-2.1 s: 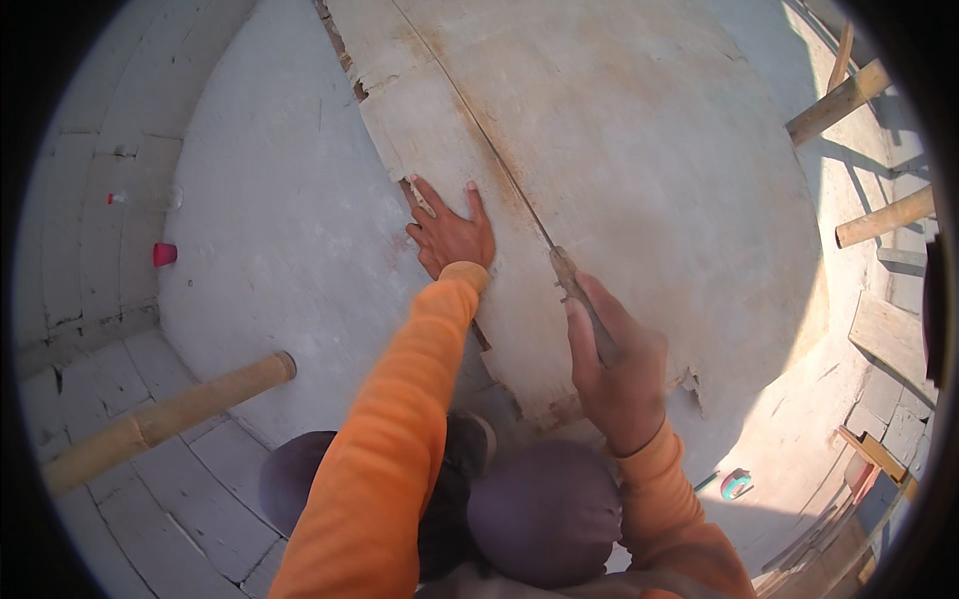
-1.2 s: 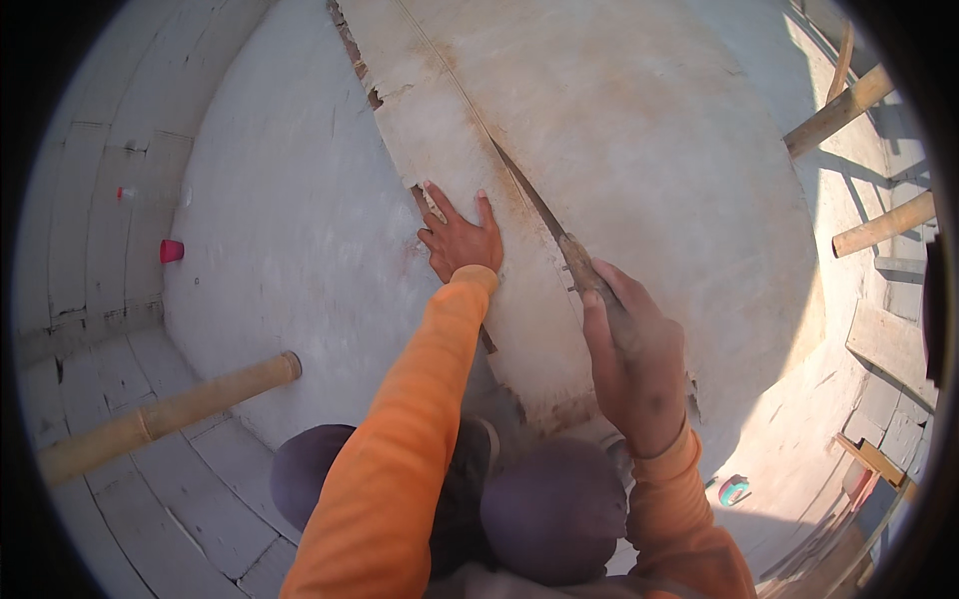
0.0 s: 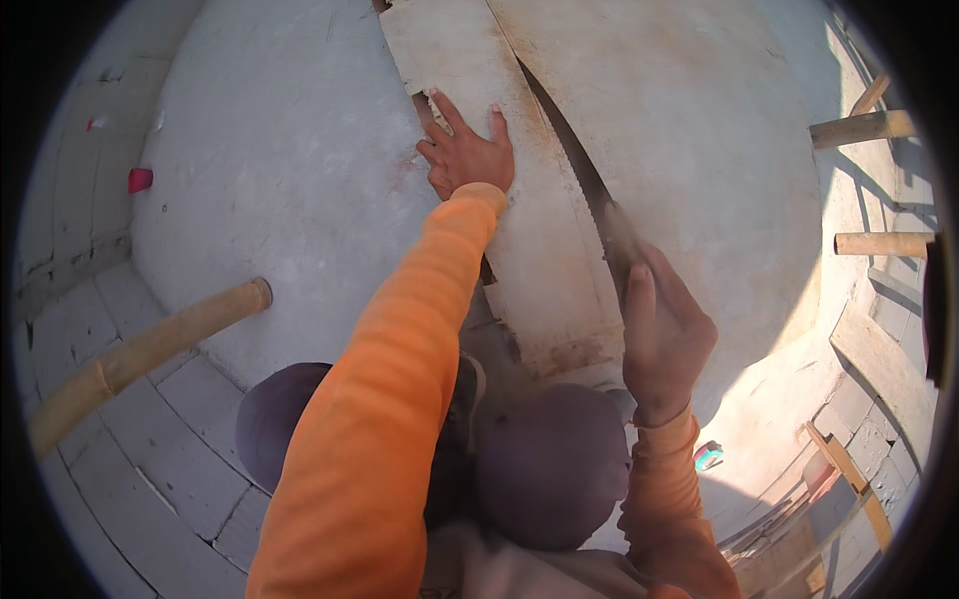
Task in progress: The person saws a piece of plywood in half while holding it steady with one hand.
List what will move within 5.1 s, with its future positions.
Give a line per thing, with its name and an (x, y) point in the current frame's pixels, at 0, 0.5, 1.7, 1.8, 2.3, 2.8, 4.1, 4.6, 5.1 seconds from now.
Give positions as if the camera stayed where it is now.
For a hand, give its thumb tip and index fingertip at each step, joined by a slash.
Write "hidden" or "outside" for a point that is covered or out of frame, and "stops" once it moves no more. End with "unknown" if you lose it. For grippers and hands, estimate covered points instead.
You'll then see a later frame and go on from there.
hand saw with wooden handle: (599, 202) (626, 271) (612, 220) (597, 203) (623, 271) (607, 260) (587, 175) (597, 232) (607, 268)
worn plywood sheet: (637, 112) (638, 103) (638, 111) (634, 112) (633, 110) (630, 110) (644, 113) (635, 110) (636, 76)
right hand: (650, 291)/(654, 261) (661, 364)/(669, 332) (658, 314)/(659, 290) (650, 287)/(651, 263) (660, 344)/(660, 317) (646, 331)/(649, 305) (615, 244)/(620, 219) (623, 295)/(629, 271) (632, 329)/(637, 304)

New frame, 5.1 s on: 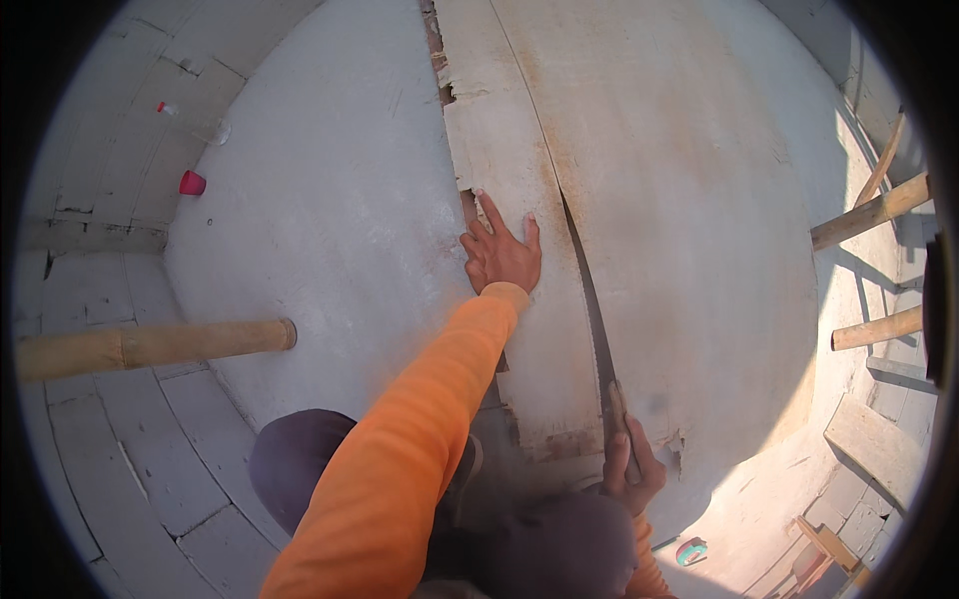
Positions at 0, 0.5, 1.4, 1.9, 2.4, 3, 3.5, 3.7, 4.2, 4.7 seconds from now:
hand saw with wooden handle: (604, 356) (745, 367) (720, 508) (718, 517) (729, 399) (763, 312) (657, 280) (688, 283) (826, 439) (776, 449)
worn plywood sheet: (647, 187) (655, 180) (648, 213) (671, 227) (661, 212) (660, 189) (644, 160) (634, 165) (648, 175) (669, 228)
left hand: (532, 217)/(478, 194) (531, 215)/(477, 190) (518, 201)/(438, 189) (509, 261)/(441, 270) (517, 286)/(483, 290) (492, 287)/(497, 310) (497, 293)/(501, 308) (493, 290)/(497, 311) (497, 280)/(492, 302) (495, 277)/(481, 299)
right hand: (621, 410)/(628, 389) (725, 497)/(741, 474) (687, 505)/(697, 509) (697, 524)/(703, 527) (703, 501)/(716, 481) (791, 396)/(793, 364) (700, 389)/(700, 359) (692, 384)/(701, 363) (799, 447)/(800, 444) (751, 438)/(756, 445)

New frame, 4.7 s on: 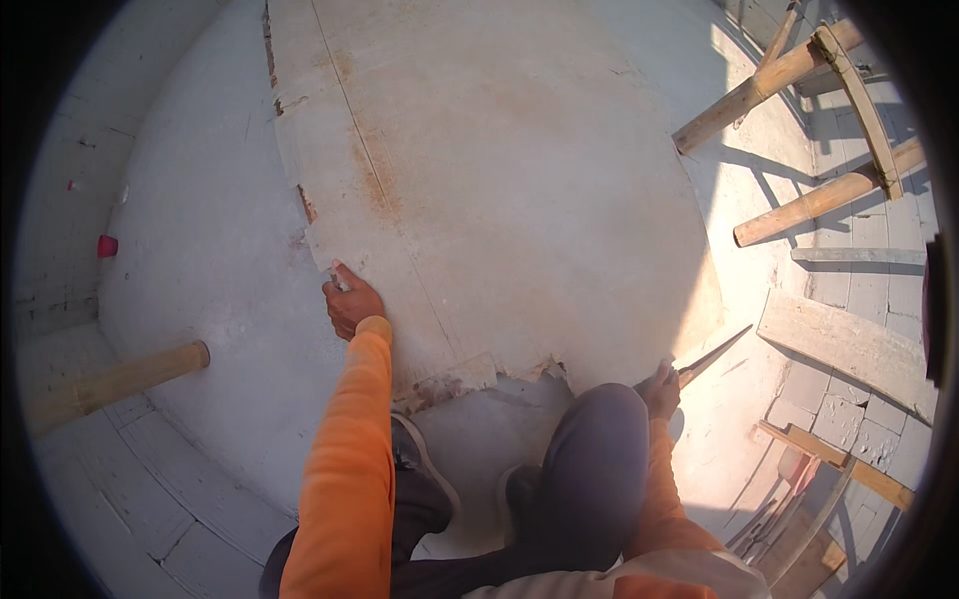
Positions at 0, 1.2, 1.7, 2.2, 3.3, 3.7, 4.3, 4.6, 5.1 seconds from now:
hand saw with wooden handle: (698, 367) (701, 368) (691, 370) (777, 305) (430, 297) (413, 277) (398, 229) (385, 214) (396, 237)
worn plywood sheet: (502, 172) (501, 174) (479, 156) (475, 134) (459, 131) (455, 135) (460, 143) (453, 138) (448, 143)
left hand: (337, 260)/(339, 283) (325, 242)/(332, 262) (327, 239)/(331, 257) (336, 243)/(340, 260) (341, 243)/(343, 258) stops
right hand: (665, 361)/(677, 367) (664, 342)/(660, 347) (656, 390)/(664, 395) (762, 391)/(760, 382) (474, 382)/(479, 348) (444, 340)/(449, 311) (431, 284)/(436, 260) (421, 271)/(426, 249) (437, 287)/(442, 265)

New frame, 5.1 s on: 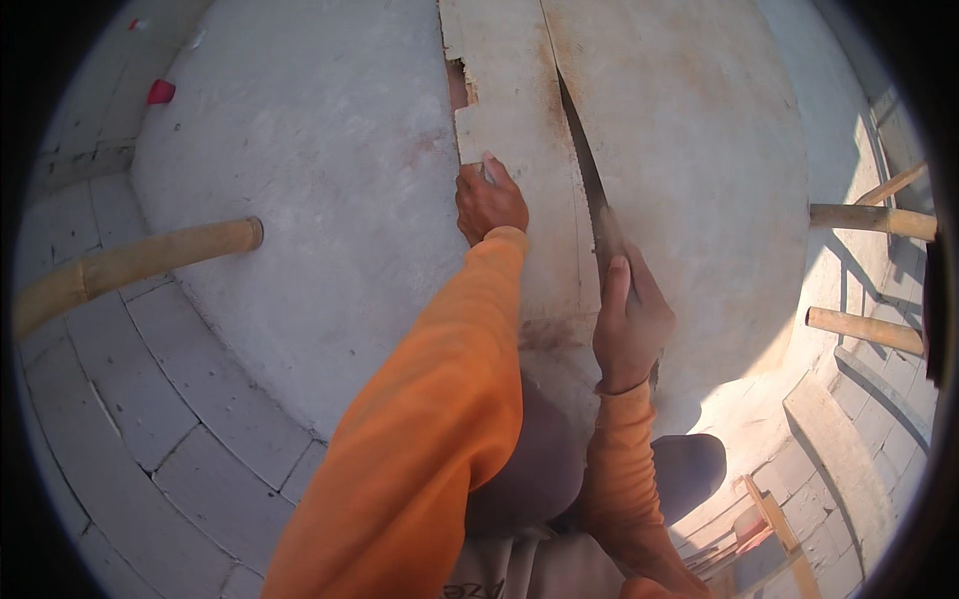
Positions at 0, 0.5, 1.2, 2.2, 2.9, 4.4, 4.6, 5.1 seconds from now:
hand saw with wooden handle: (595, 195) (597, 276) (591, 229) (596, 243) (597, 299) (596, 204) (592, 277) (596, 185)
worn plywood sheet: (647, 112) (637, 111) (639, 122) (643, 126) (638, 134) (652, 142) (644, 133) (655, 139)
right hand: (625, 271)/(632, 248) (622, 356)/(630, 330) (623, 299)/(630, 273) (618, 308)/(624, 284) (616, 363)/(626, 338) (620, 283)/(624, 261) (609, 360)/(615, 336) (617, 259)/(622, 240)

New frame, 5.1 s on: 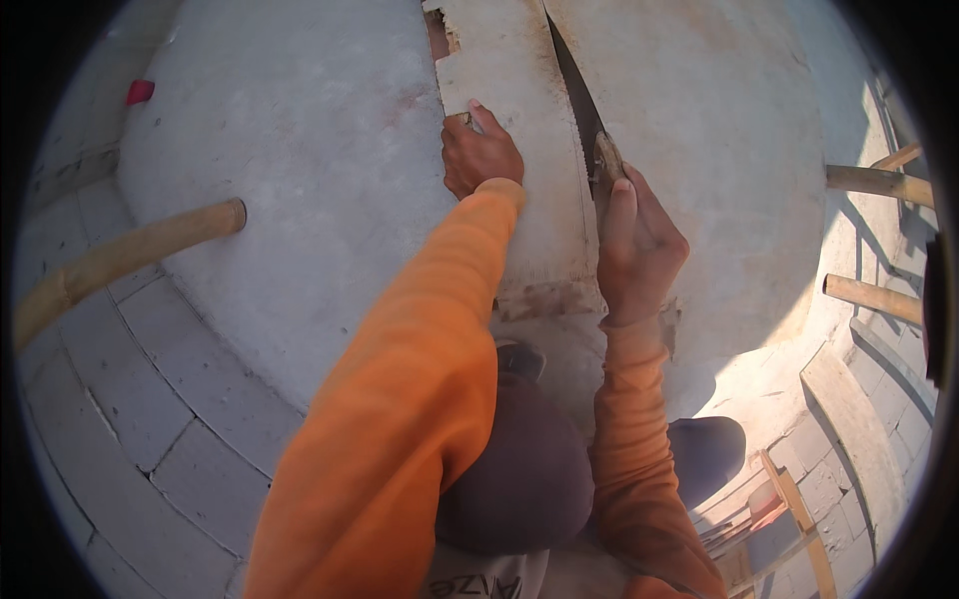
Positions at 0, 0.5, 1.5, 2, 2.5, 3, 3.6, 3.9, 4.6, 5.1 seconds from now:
hand saw with wooden handle: (589, 126) (594, 151) (599, 240) (594, 170) (607, 156) (599, 234) (607, 208) (613, 277) (600, 235) (612, 284)
worn plywood sheet: (652, 82) (654, 94) (635, 84) (650, 93) (665, 98) (639, 95) (650, 99) (647, 97) stops
left hand: (473, 102)/(464, 125) (483, 112)/(470, 133) (451, 106)/(441, 129) (469, 104)/(457, 127) (481, 106)/(469, 127) (455, 108)/(444, 130) (470, 103)/(459, 126) (459, 101)/(449, 122) stops
right hand: (619, 207)/(624, 187) (624, 223)/(630, 200) (621, 323)/(630, 296) (626, 252)/(632, 227) (639, 233)/(645, 210) (632, 337)/(641, 307) (643, 288)/(646, 262) (635, 358)/(647, 328) (631, 334)/(639, 305) (640, 372)/(649, 341)

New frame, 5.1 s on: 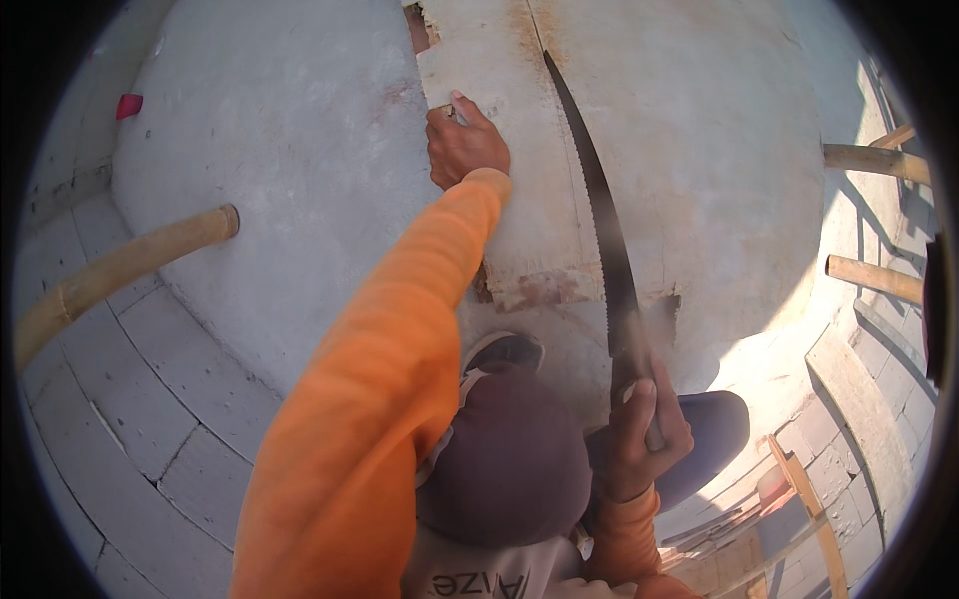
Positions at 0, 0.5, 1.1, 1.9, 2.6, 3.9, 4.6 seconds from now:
hand saw with wooden handle: (616, 270) (595, 198) (594, 187) (596, 153) (575, 153) (590, 127) (601, 226)
right hand: (646, 359)/(656, 328) (626, 279)/(635, 252) (626, 266)/(635, 242) (624, 221)/(632, 198) (604, 219)/(608, 200) (616, 184)/(625, 165) (618, 310)/(632, 286)

